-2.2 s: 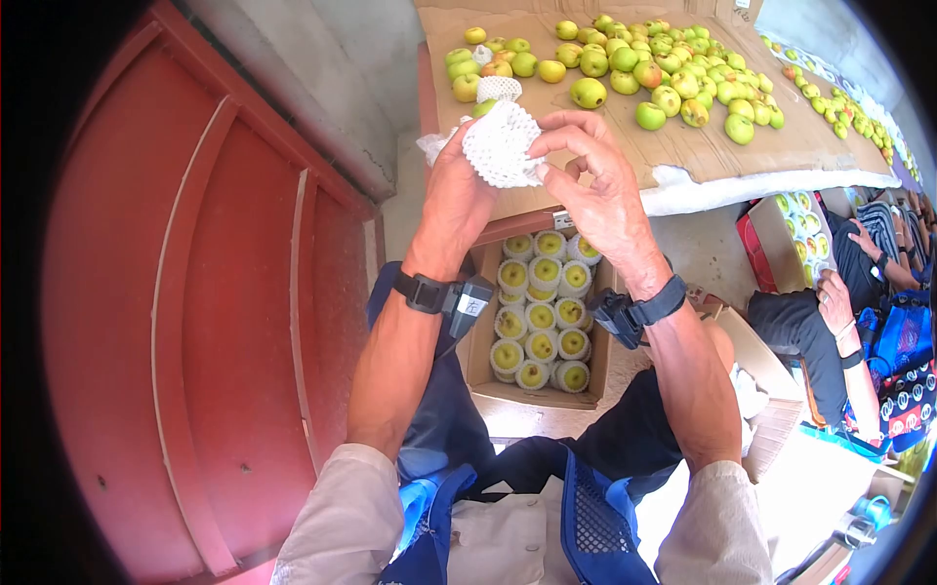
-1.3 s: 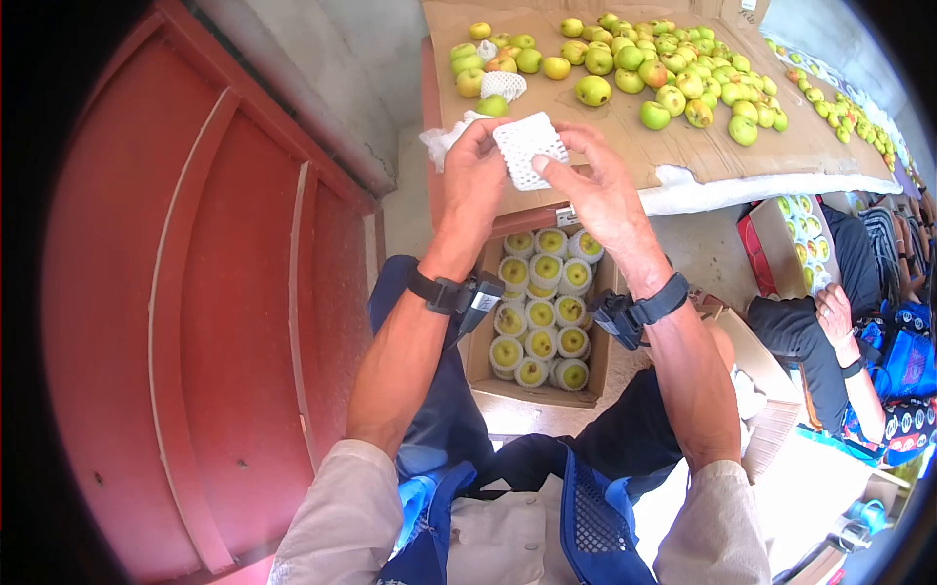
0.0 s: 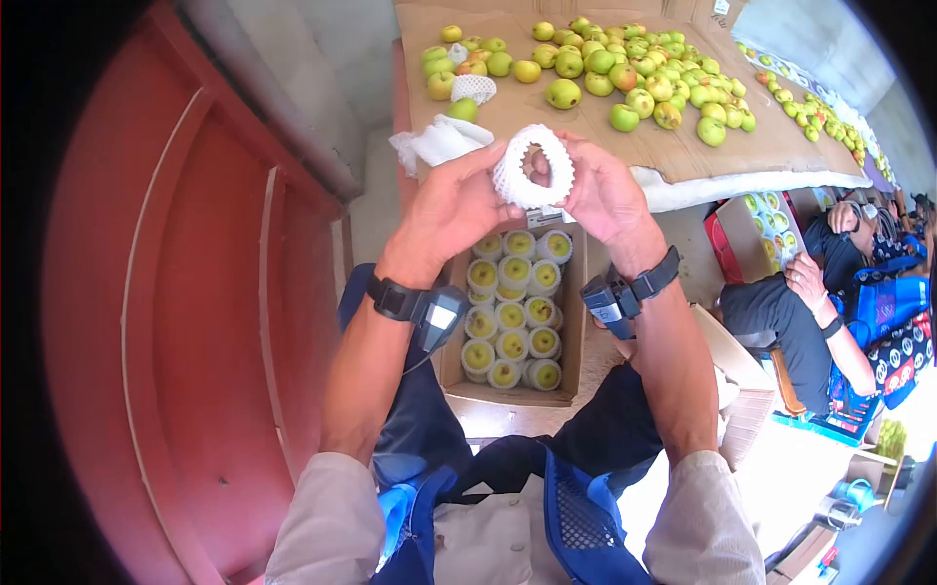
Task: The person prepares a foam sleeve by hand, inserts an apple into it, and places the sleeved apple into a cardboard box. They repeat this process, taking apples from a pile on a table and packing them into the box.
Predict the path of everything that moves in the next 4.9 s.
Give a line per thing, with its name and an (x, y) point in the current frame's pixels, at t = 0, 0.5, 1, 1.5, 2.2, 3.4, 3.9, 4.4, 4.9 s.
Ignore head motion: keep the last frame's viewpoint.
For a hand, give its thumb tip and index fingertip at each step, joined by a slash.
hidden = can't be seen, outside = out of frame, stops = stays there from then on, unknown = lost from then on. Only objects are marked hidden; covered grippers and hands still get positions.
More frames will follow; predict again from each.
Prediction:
white foam net sleeve: (533, 168) (524, 152) (481, 137) (457, 155) (438, 164) (427, 155) (446, 148) (454, 152) (443, 154)
round green apple: (600, 61) (600, 61) (600, 61) (600, 61) (584, 70) (552, 91) (555, 140) (515, 142) (515, 142)
large yellow-green apple: (562, 94) (562, 94) (562, 94) (562, 94) (562, 94) (562, 94) (553, 115) (487, 114) (487, 114)
yellow apple with red blush: (622, 78) (622, 78) (622, 78) (622, 78) hidden hidden (620, 130) (621, 127) (614, 133)
small yellow apple: hidden hidden hidden hidden hidden hidden hidden (587, 104) (587, 78)
left hand: (494, 142)/(522, 135) (488, 135)/(509, 123) (440, 122)/(467, 107) (408, 144)/(446, 126) (393, 142)/(411, 153) (379, 146)/(411, 136) (406, 137)/(434, 128) (412, 140)/(441, 122) (401, 140)/(428, 121)
right hand: (566, 142)/(539, 134) (559, 134)/(534, 137) (576, 130)/(576, 128) (609, 45)/(627, 41) (571, 72)/(592, 60) (543, 102)/(553, 78) (563, 162)/(552, 119) (579, 150)/(581, 111) (625, 94)/(631, 76)

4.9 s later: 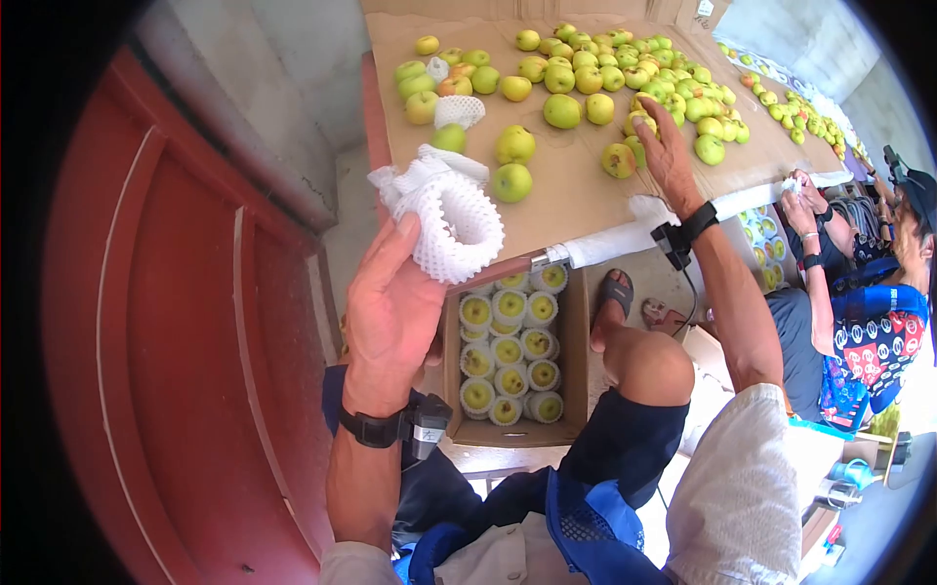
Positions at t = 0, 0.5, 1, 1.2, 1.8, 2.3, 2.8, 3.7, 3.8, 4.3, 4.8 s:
white foam net sleeve: (454, 230) (444, 227) (446, 229) (446, 227) (449, 227) (445, 226) (429, 223) (393, 219) (395, 221) (402, 219) (432, 219)
large green apple: (562, 111) (562, 111) (562, 111) (562, 111) (562, 111) (562, 111) (550, 121) (535, 163) (524, 193) (530, 221) (532, 226)
small green apple: (637, 151) (637, 151) (639, 198) stops
yellow apple with red blush: (618, 161) (618, 161) (608, 174) (582, 182) stops
yellow apple with brown marks: (638, 126) (632, 125) (619, 145) (614, 154) stops
small yellow apple: (599, 108) (599, 108) (602, 113) (609, 118) (587, 133) stops
left hand: (400, 216)/(429, 180) (392, 216)/(424, 191) (389, 219)/(423, 189) (387, 217)/(421, 186) (394, 218)/(426, 186) (389, 217)/(421, 196) (375, 216)/(409, 188) (343, 219)/(375, 186) (344, 221)/(375, 189) (355, 217)/(383, 189) (390, 213)/(413, 186)
right hand: (637, 123)/(641, 100) (635, 101)/(637, 95) (607, 120)/(607, 118) (608, 119)/(608, 117) (629, 108)/(636, 103) (573, 102)/(582, 104) (542, 122)/(555, 101) (539, 181)/(545, 134) (527, 211)/(532, 160) (528, 244)/(536, 183) (529, 251)/(535, 191)

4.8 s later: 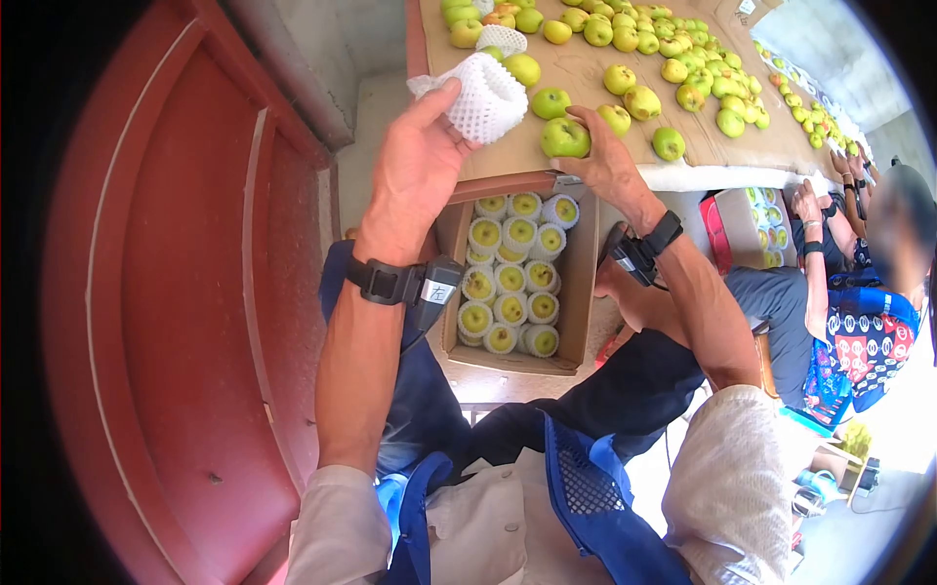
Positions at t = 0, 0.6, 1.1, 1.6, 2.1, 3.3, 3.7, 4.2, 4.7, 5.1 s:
white foam net sleeve: (486, 98) (508, 110) (561, 122) (568, 126) (571, 132) (578, 133) (577, 136) (565, 137) (566, 146) (568, 145)
left hand: (450, 82)/(471, 70) (482, 91)/(491, 81) (538, 108)/(548, 94) (550, 116)/(571, 108) (549, 116)/(572, 113) (550, 115)/(565, 109) (550, 117)/(562, 111) (535, 115)/(539, 117) (538, 123)/(551, 130) (537, 120)/(542, 137)
right hand: (558, 162)/(571, 112) (557, 163)/(571, 116) (561, 158)/(572, 112) (599, 126)/(575, 118) (596, 108)/(572, 114) (598, 121)/(597, 126) (597, 116)/(598, 120) (592, 121)/(595, 124) (601, 126)/(603, 134) (602, 126)/(601, 131)

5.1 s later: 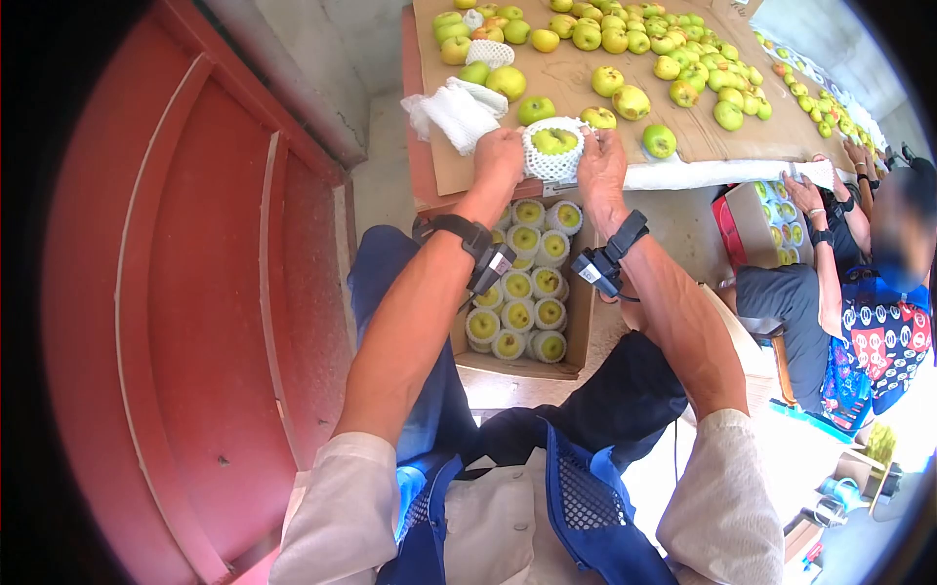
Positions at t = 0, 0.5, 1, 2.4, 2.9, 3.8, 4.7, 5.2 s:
white foam net sleeve: (553, 151) (550, 138) (530, 141) (534, 139) (538, 139) (531, 161) (487, 260) (522, 276)
large green apple: (553, 142) (549, 132) (535, 136) (540, 128) (543, 136) (537, 154) (511, 244) (531, 266)
left hand: (520, 129)/(528, 144) (510, 120)/(525, 128) (498, 123)/(509, 120) (509, 129)/(525, 113) (501, 107)/(523, 98) (531, 127)/(548, 129) (536, 213)/(547, 209) (469, 161)/(478, 158)
right hand: (585, 129)/(586, 134) (585, 116)/(589, 122) (573, 113)/(580, 115) (583, 97)/(584, 95) (587, 106)/(581, 104) (589, 120)/(578, 116) (521, 250)/(526, 196) (527, 278)/(536, 246)

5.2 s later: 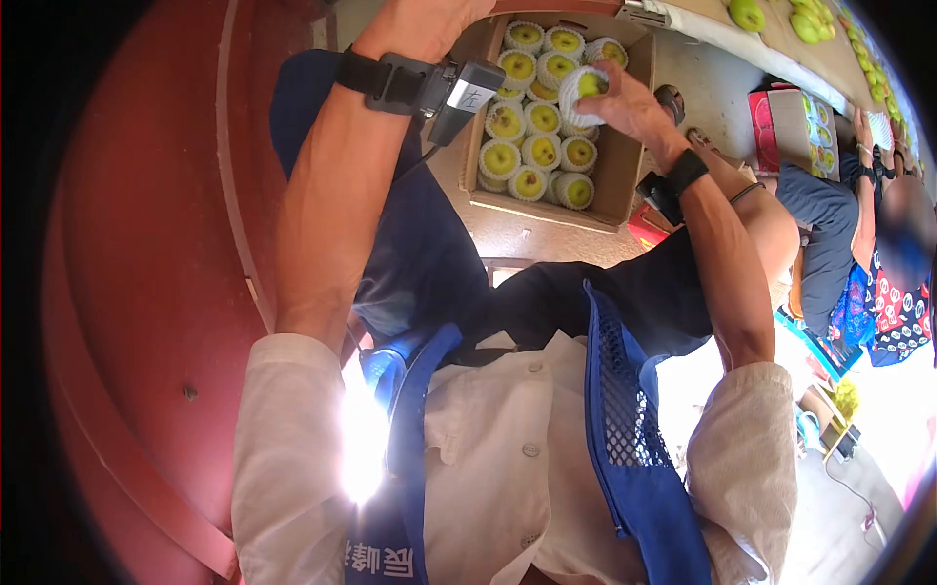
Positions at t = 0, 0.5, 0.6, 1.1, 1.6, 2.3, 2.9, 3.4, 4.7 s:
white foam net sleeve: (581, 98) (568, 148) (579, 137) (576, 117) (580, 115) (581, 110) (593, 112) (617, 95) hidden
large green apple: (590, 89) (571, 145) (583, 133) (579, 112) (583, 110) (583, 106) (597, 111) (620, 94) hidden
right hand: (579, 104)/(588, 72) (577, 163)/(577, 135) (574, 140)/(597, 121) (578, 127)/(600, 109) (583, 120)/(605, 106) (586, 110)/(609, 102) (601, 98)/(615, 98) outside unknown

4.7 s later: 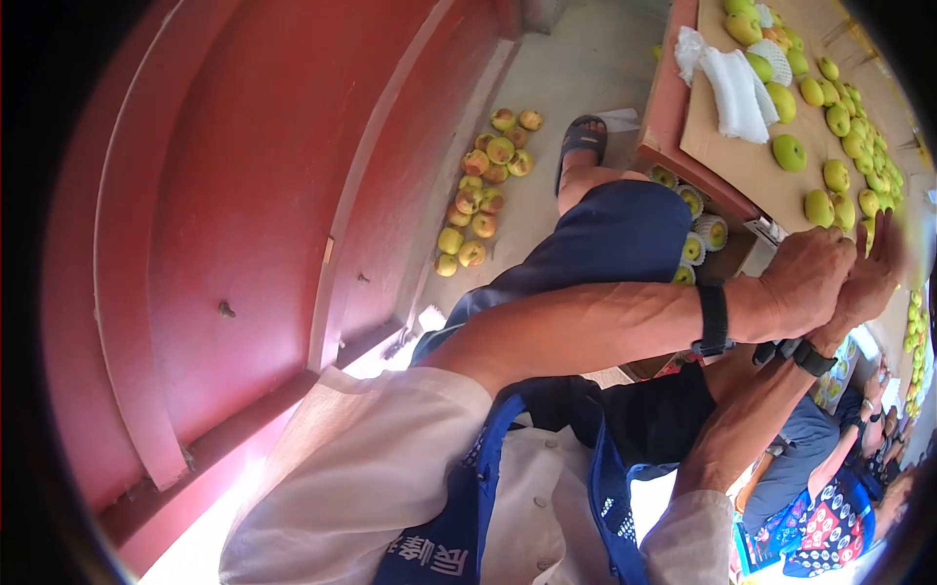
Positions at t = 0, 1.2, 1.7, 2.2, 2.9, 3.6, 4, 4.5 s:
left hand: (841, 283)/(838, 270) (829, 297)/(831, 280) (833, 287)/(836, 271) (834, 302)/(833, 290) (837, 303)/(837, 296) (836, 305)/(839, 299) (836, 275)/(833, 271) (792, 170)/(793, 143)
right hand: (910, 259)/(896, 219) (909, 271)/(901, 223) (909, 265)/(899, 213) (914, 283)/(906, 233) (916, 283)/(906, 232) (916, 289)/(906, 235) (900, 268)/(898, 248) (892, 275)/(895, 257)

